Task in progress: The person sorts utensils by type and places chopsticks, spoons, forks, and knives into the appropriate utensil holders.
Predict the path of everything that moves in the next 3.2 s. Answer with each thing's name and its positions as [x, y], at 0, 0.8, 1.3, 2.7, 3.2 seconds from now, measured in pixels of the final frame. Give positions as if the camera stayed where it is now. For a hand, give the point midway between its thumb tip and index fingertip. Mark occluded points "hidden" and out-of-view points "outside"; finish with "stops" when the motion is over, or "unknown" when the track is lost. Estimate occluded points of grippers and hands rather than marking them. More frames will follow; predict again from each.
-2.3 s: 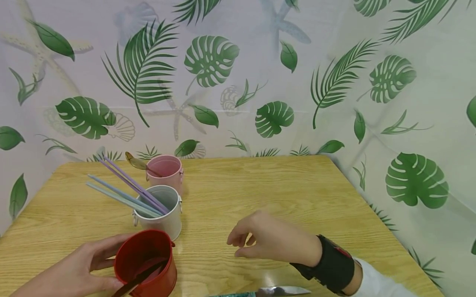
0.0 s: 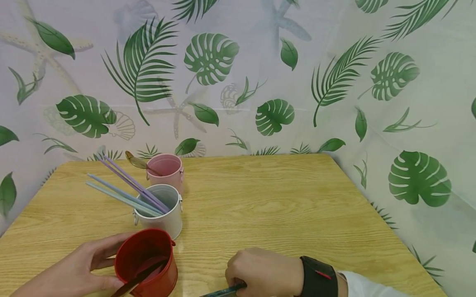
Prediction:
knife with dark teal handle: [235, 289] [232, 257] [219, 211] [132, 263] [116, 274]
right hand: [242, 280] [239, 250] [227, 201] [154, 254] [142, 262]

